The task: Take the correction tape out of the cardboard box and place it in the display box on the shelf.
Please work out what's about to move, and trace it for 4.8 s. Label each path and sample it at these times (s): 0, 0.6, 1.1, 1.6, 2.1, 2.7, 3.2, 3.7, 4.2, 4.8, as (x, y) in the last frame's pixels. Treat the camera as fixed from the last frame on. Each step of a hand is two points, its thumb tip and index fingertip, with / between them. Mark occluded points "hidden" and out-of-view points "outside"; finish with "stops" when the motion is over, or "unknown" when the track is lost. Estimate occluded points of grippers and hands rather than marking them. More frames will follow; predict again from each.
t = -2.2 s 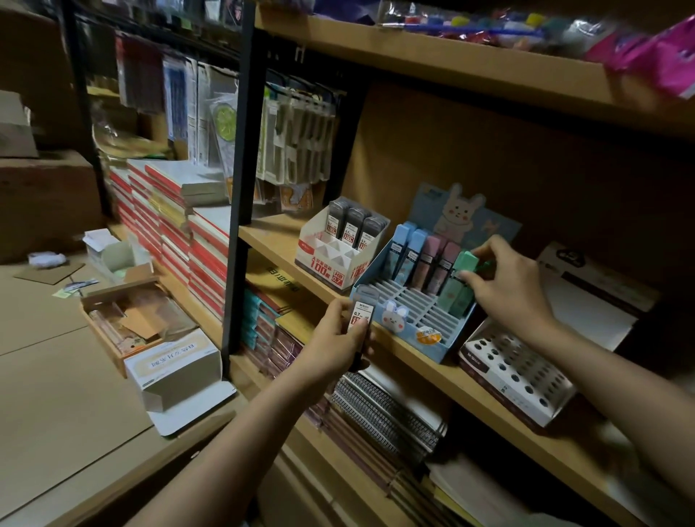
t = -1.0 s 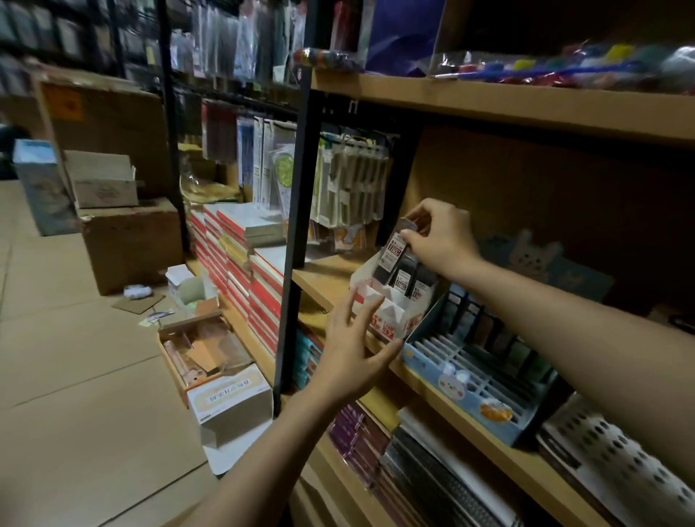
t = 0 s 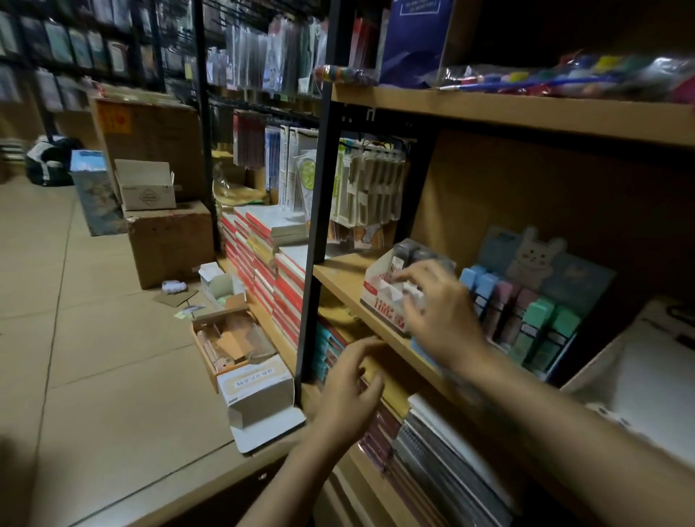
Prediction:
black case with white label: hidden outside outside outside outside outside outside (392, 486) (415, 361) (399, 352)
blue slim case: hidden hidden outside hidden hidden outside outside (434, 514) (456, 378) (474, 300)
pink slim case: hidden hidden hidden hidden hidden hidden outside (409, 513) (431, 379) (415, 361)
left hand: (382, 369)/(389, 338) outside outside outside outside outside outside (408, 517)/(404, 476) (427, 381)/(429, 357) (415, 363)/(419, 344)
right hand: (405, 290)/(392, 276) outside outside outside outside outside outside/(325, 523) (406, 498)/(424, 436) (440, 354)/(453, 322) (477, 271)/(485, 263)

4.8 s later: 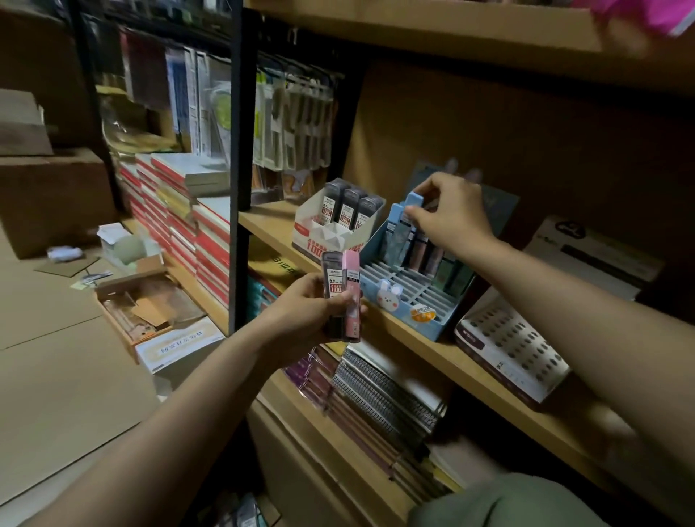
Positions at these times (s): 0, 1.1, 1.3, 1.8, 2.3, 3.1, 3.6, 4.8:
black case with white label: (335, 288) (341, 290) (338, 286) (350, 286) (351, 290) (358, 283) (360, 285) (324, 199)
black case with white label: hidden hidden hidden hidden (340, 281) (346, 278) (344, 277) (264, 254)
blue slim case: (404, 228) (387, 230) stops
pink slim case: (351, 294) (358, 297) (356, 298) (368, 295) (442, 224) (436, 247) (422, 253) (422, 253)
left hand: (350, 295)/(354, 280) (356, 298)/(358, 281) (355, 299)/(357, 281) (361, 293)/(372, 279) (351, 288)/(357, 277) (357, 285)/(361, 273) (358, 283)/(359, 269) (267, 247)/(272, 237)
right hand: (406, 205)/(414, 197) (421, 212)/(429, 195) (420, 228)/(425, 213) (361, 270)/(368, 254) (445, 199)/(452, 186) (439, 225)/(448, 221) (400, 215)/(404, 205) (322, 184)/(328, 172)

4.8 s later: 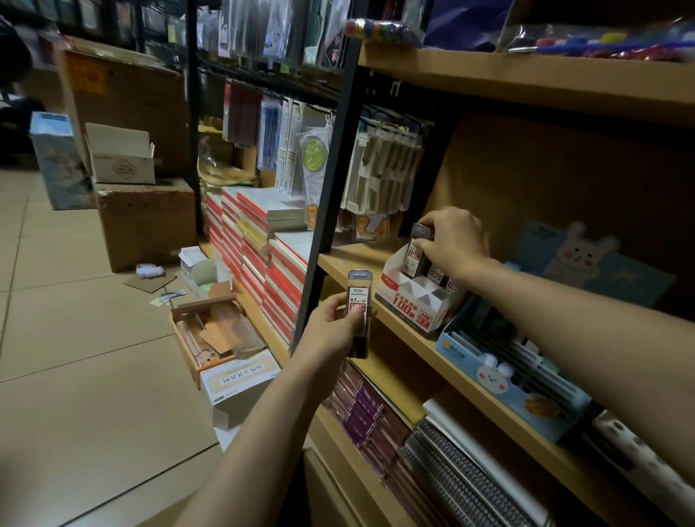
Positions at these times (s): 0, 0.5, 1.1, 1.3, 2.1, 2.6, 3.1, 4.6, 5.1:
black case with white label: (357, 311) (402, 291) (420, 244) (415, 246) (429, 282) (429, 282) (429, 282) (429, 282) hidden
black case with white label: hidden hidden hidden hidden hidden outside outside (508, 287) (422, 245)
blue slim case: hidden hidden hidden hidden hidden outside outside (405, 367) (375, 335)
left hand: (360, 303)/(364, 291) (402, 300)/(385, 271) (438, 331)/(443, 288) (438, 334)/(443, 287) (361, 460)/(367, 452) outside outside (404, 364)/(415, 313) (378, 323)/(378, 305)
right hand: (415, 236)/(422, 223) (404, 276)/(399, 257) (419, 222)/(425, 200) (412, 226)/(419, 207) (397, 439)/(385, 433) outside outside (506, 263)/(526, 240) (427, 225)/(440, 213)

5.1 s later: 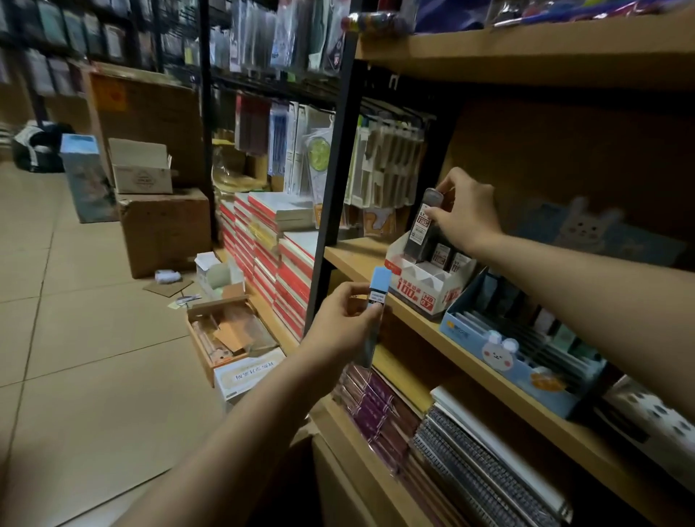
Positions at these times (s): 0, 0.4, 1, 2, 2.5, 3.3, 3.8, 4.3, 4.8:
black case with white label: (422, 225) (418, 244) stops
blue slim case: (375, 310) (392, 320) (562, 335) (514, 286) (524, 288) stops
left hand: (378, 300)/(379, 284) (395, 314)/(394, 297) (552, 353)/(541, 339) (496, 381)/(512, 332) (471, 393)/(472, 369) outside outside outside outside
right hand: (427, 206)/(440, 194) (439, 217)/(436, 202) (560, 317)/(579, 294) (513, 272)/(529, 261) (531, 322)/(522, 307) outside outside outside outside

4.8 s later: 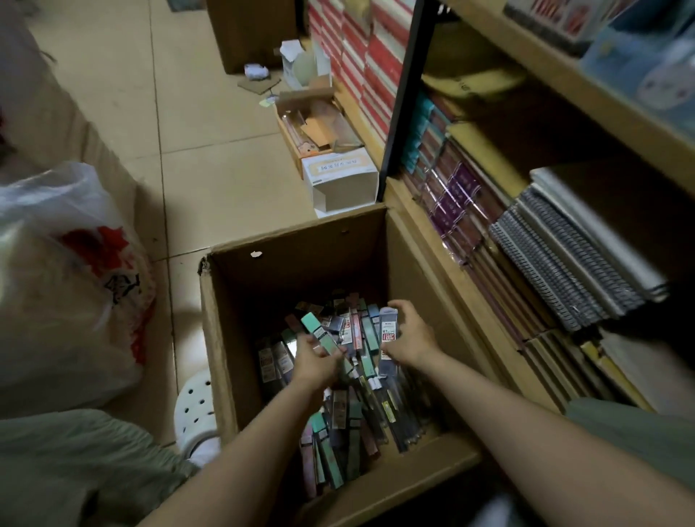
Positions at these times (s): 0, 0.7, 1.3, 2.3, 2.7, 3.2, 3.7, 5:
green slim case: (324, 338) (456, 130) (515, 30) outside outside outside outside hidden
black case with white label: (388, 330) (606, 122) outside outside outside outside outside outside
left hand: (341, 354)/(325, 340) (456, 169)/(474, 37) (523, 38)/outside outside (684, 178)/outside (663, 174)/outside (658, 170)/outside (590, 49)/outside
right hand: (381, 347)/(387, 306) (624, 94)/outside outside outside outside outside outside outside

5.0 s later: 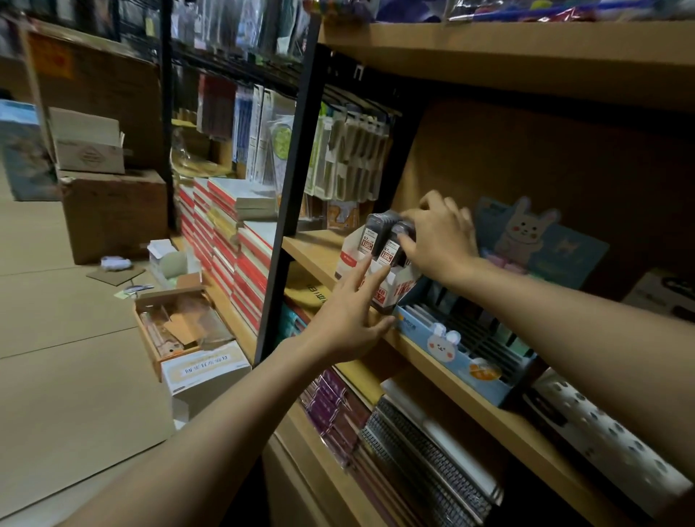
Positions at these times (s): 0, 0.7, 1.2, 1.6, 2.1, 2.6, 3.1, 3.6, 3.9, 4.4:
black case with white label: hidden hidden outside outside outside (304, 446) (399, 401) (391, 340) (371, 336) (379, 336)
black case with white label: hidden hidden outside outside outside (340, 466) (443, 419) (435, 348) (409, 340) (417, 342)
pink slim case: hidden hidden outside outside outside (354, 423) (486, 398) (531, 302) (488, 285) (483, 286)
left hand: (396, 317)/(390, 257) outside outside outside outside (353, 474)/(341, 411) (449, 410)/(441, 376) (435, 339)/(435, 331) (413, 332)/(405, 319) (418, 332)/(412, 320)
right hand: (401, 226)/(403, 215) outside outside outside outside (343, 492)/(344, 449) (453, 444)/(475, 351) (514, 292)/(548, 247) (489, 257)/(504, 248) (484, 262)/(501, 258)

